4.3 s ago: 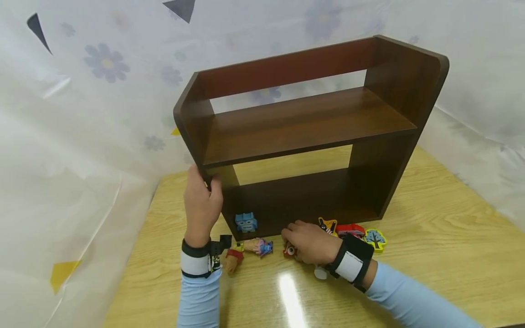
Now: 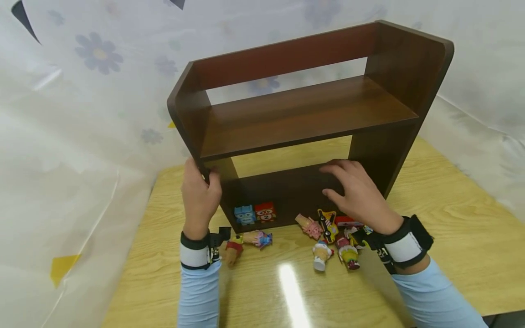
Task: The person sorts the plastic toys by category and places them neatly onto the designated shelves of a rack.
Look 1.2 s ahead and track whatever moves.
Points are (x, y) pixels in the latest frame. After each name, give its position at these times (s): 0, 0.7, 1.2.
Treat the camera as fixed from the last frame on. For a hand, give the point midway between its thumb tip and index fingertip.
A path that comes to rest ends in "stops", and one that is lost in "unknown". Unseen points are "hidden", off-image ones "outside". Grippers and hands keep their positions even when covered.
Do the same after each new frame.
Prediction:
right hand: (324, 182) (347, 199) (349, 215)

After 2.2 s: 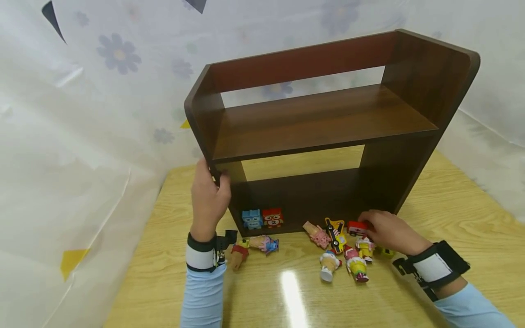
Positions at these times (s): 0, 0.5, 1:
red and white toy ambulance: (358, 228) (359, 216) (339, 195)
right hand: (363, 229) (364, 216) (344, 194)

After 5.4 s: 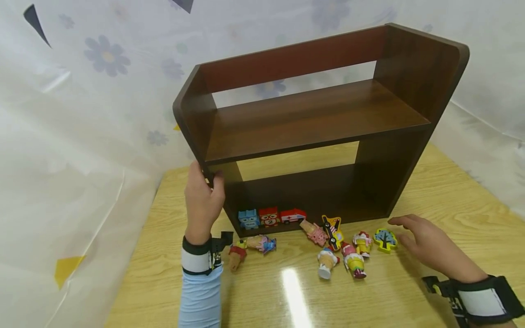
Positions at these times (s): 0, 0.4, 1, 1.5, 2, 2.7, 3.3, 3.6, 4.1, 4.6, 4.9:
yellow toy crane truck: (332, 232) (332, 232) (332, 232) (332, 232) (332, 232) (332, 232) (332, 232) (331, 228) (331, 226) (330, 223) (328, 214)
right hand: (395, 230) (387, 233) (387, 238) (388, 237) (388, 237) (386, 231) (336, 224) (333, 226) (332, 227) (333, 221) (332, 215)

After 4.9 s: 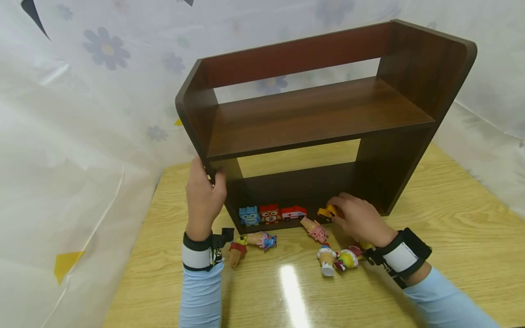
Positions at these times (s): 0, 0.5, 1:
yellow toy crane truck: (329, 212) (329, 193) (318, 201)
right hand: (333, 213) (331, 194) (319, 201)

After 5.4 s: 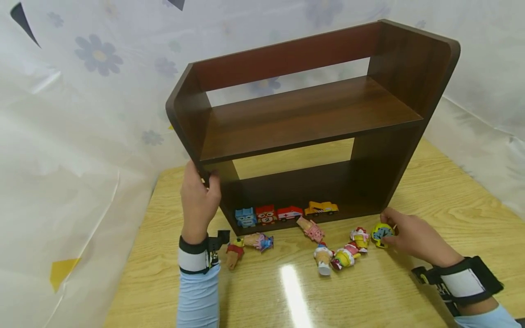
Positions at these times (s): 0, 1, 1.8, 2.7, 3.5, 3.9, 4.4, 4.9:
yellow-green tree block toy: (381, 235) (360, 191) (350, 196) (351, 201) stops
right hand: (384, 233) (363, 189) (352, 194) (352, 194) (327, 208) (315, 222) (317, 231) (312, 233)

